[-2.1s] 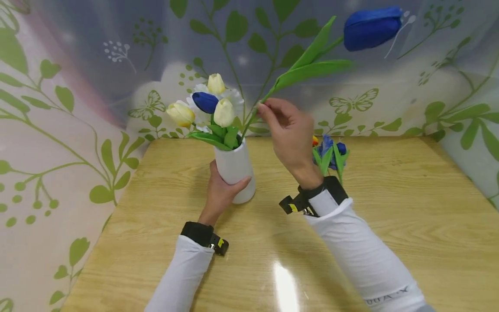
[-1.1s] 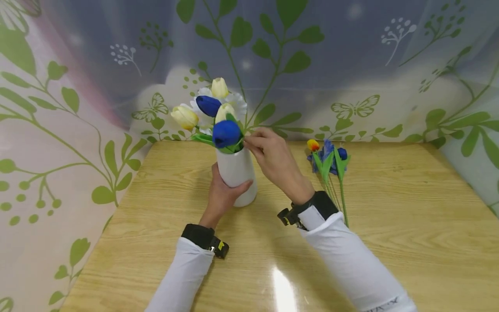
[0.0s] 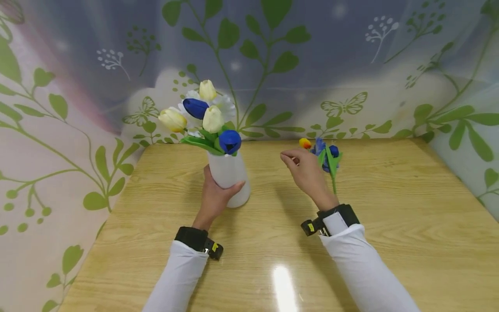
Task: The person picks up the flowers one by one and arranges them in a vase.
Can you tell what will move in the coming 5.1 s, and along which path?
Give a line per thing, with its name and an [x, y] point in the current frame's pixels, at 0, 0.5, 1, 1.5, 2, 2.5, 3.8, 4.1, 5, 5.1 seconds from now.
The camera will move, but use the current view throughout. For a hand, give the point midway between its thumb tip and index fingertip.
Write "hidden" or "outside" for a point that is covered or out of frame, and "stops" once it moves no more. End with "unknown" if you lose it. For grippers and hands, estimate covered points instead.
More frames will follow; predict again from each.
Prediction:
yellow-orange tulip: [305, 143] [305, 143] [305, 143] [305, 145] [317, 108] [346, 45] outside [283, 7] [234, 96] [234, 96]
right hand: [280, 156] [319, 170] [320, 191] [319, 195] [323, 175] [322, 142] [256, 108] [242, 120] [245, 145] [248, 147]

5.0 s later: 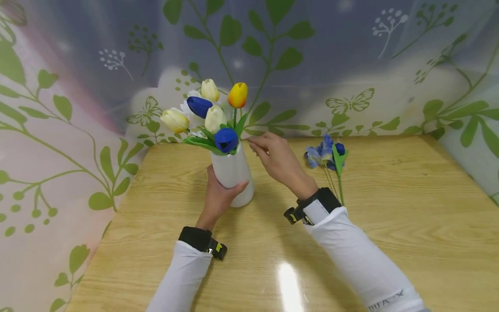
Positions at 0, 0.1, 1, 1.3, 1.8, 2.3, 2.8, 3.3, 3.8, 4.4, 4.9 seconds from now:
blue iris: [320, 153] [320, 153] [320, 153] [320, 153] [320, 153] [327, 151] [335, 105] [357, 51] [332, 40] [297, 55] [258, 76]
right hand: [249, 145] [251, 146] [300, 153] [320, 162] [331, 186] [332, 188] [322, 156] [304, 116] [272, 110] [256, 119] [241, 131]

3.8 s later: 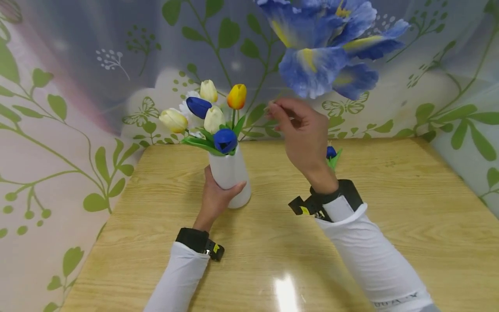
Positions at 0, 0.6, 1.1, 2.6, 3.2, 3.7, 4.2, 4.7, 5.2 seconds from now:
blue iris: [331, 43] [297, 57] [258, 77] [257, 107] stops
blue tulip with white stamens: [331, 153] [331, 153] [331, 153] [331, 153] [331, 153] [339, 153] [348, 112] [393, 68] [372, 55]
right hand: [271, 111] [255, 120] [239, 132] [320, 174] [334, 194] [335, 196] [327, 169] [315, 142] [283, 131]

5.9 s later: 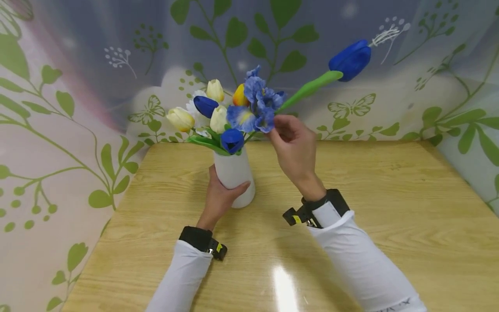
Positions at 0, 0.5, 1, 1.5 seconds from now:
blue tulip with white stamens: [350, 61] [307, 72] [283, 99] [296, 129]
right hand: [266, 127] [251, 135] [244, 149] [247, 156]

